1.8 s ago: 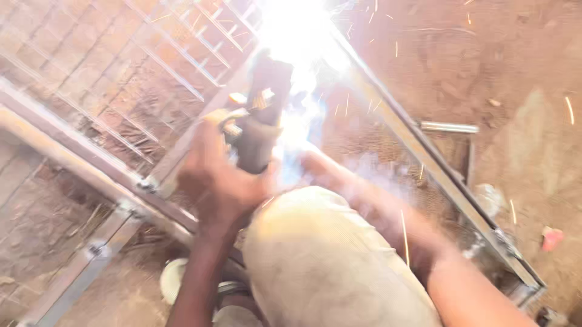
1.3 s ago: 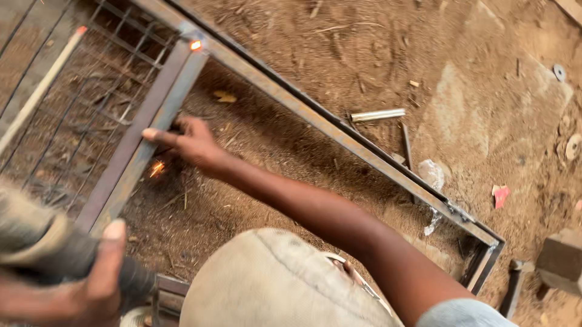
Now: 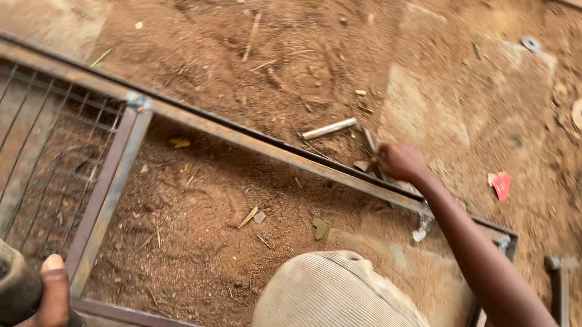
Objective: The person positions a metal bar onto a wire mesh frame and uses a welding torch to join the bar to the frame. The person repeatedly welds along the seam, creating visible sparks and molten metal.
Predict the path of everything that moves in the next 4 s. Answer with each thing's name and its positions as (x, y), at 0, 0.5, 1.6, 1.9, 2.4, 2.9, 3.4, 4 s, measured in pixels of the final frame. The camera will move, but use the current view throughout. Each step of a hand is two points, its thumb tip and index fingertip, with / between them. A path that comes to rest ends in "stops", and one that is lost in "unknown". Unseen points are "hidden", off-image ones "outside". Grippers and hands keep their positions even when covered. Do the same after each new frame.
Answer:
welding electrode holder: hidden (8, 306) outside outside outside outside outside (138, 220)
flat metal file: (374, 154) (378, 57) (211, 144) (193, 148) (190, 136) (202, 127) (228, 109) (226, 243)
right hand: (367, 157)/(374, 157) (389, 47)/(383, 61) (218, 157)/(208, 144) (253, 172)/(246, 159) (236, 148)/(231, 138) (226, 103)/(212, 99) (236, 121)/(230, 94) (271, 216)/(271, 195)

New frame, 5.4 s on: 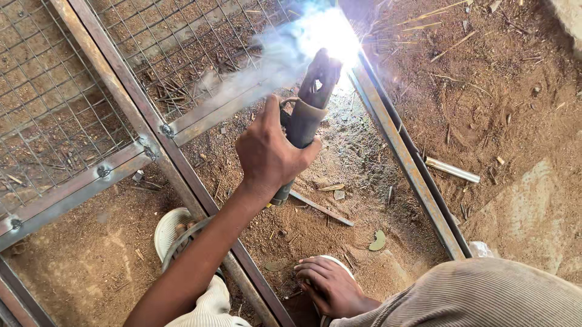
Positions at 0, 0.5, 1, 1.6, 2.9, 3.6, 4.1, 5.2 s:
welding electrode holder: (306, 114) (307, 111) (305, 107) (304, 106) (304, 101) (303, 97) (304, 96) (202, 84)
left hand: (315, 138)/(278, 104) (317, 137)/(276, 96) (314, 131)/(280, 102) (314, 131)/(274, 89) (312, 123)/(281, 94) (315, 123)/(278, 86) (314, 119)/(279, 92) (221, 114)/(170, 85)
right hand: (304, 286)/(299, 276) (305, 287)/(300, 276) (305, 286)/(300, 276) (305, 286)/(300, 275) (305, 287)/(301, 276) (304, 288)/(300, 278) (304, 288)/(300, 280) (362, 186)/(346, 164)

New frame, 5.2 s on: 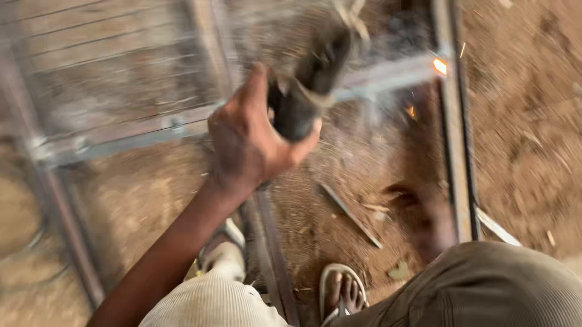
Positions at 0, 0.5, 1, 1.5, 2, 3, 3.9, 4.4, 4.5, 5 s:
welding electrode holder: (311, 82) (236, 206) (228, 197) stops
left hand: (316, 116)/(282, 74) (234, 217)/(197, 187) (238, 213)/(204, 184) (238, 223)/(204, 195) (237, 218)/(202, 190) stops
right hand: (405, 216)/(398, 190) (281, 297)/(278, 277) (247, 312)/(246, 276) (242, 307)/(245, 273) (242, 312)/(243, 277) (242, 315)/(241, 281) stops

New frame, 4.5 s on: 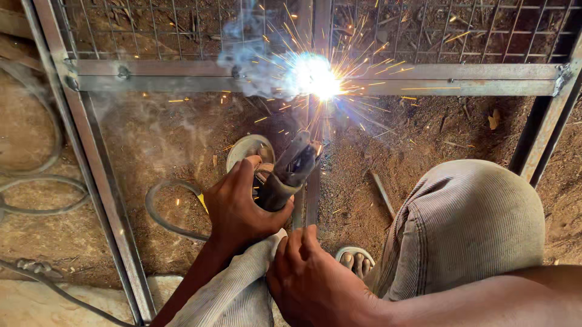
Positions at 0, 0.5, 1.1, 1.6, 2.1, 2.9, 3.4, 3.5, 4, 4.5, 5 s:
welding electrode holder: (286, 176) (287, 175) (289, 176) (298, 160) (399, 127) (414, 127) (420, 125) (423, 124) stops
left hand: (290, 196)/(263, 161) (289, 197)/(261, 156) (291, 195)/(264, 162) (308, 182)/(278, 143) (399, 156)/(379, 114) (421, 151)/(403, 110) (425, 151)/(407, 108) (425, 152)/(411, 107) (425, 150)/(411, 103) stops
right hand: (282, 292)/(282, 255) (281, 292)/(282, 256) (282, 291)/(282, 256) (285, 293)/(288, 257) (284, 288)/(295, 263) (320, 254)/(337, 223) (303, 262)/(314, 228) (302, 263)/(315, 230) (303, 270)/(314, 245) (298, 269)/(308, 236) (293, 267)/(308, 238)

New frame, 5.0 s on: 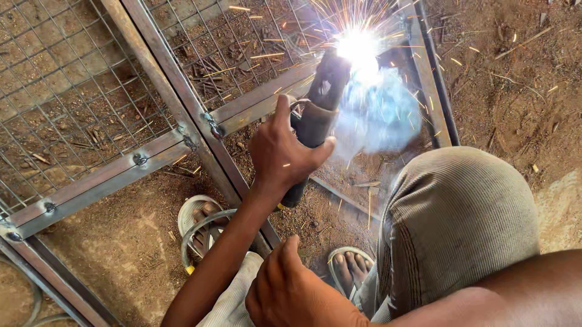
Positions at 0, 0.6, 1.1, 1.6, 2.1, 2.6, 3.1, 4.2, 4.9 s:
welding electrode holder: (316, 116) (318, 115) (317, 115) (316, 116) (282, 132) (259, 173) (255, 178) stops
left hand: (331, 137)/(294, 107) (331, 140)/(291, 109) (330, 139)/(290, 106) (329, 139)/(292, 108) (306, 156)/(266, 128) (288, 184)/(240, 160) (279, 191)/(235, 174) stops
right hand: (263, 304)/(268, 269) (266, 306)/(267, 269) (266, 307)/(268, 272) (265, 309)/(265, 271) (274, 310)/(275, 279) (268, 313)/(266, 278) (270, 304)/(278, 270) (268, 306)/(269, 269) (270, 305)/(272, 269)

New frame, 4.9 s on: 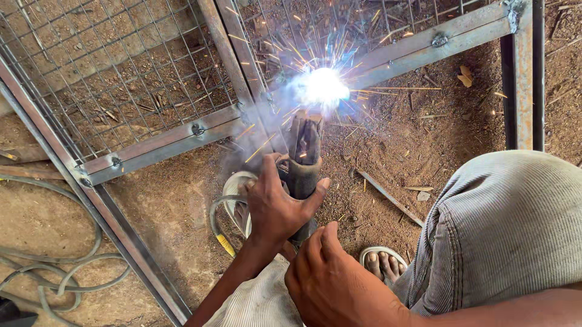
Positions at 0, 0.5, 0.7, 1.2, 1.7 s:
welding electrode holder: (304, 165) (303, 165) (304, 159) (217, 164) hidden
left hand: (328, 181)/(286, 159) (326, 179)/(284, 155) (326, 183)/(285, 156) (264, 173)/(216, 155) outside
right hand: (304, 292)/(309, 258) (304, 292)/(311, 257) (305, 290)/(308, 254) (299, 303)/(302, 263) (298, 299)/(291, 281)

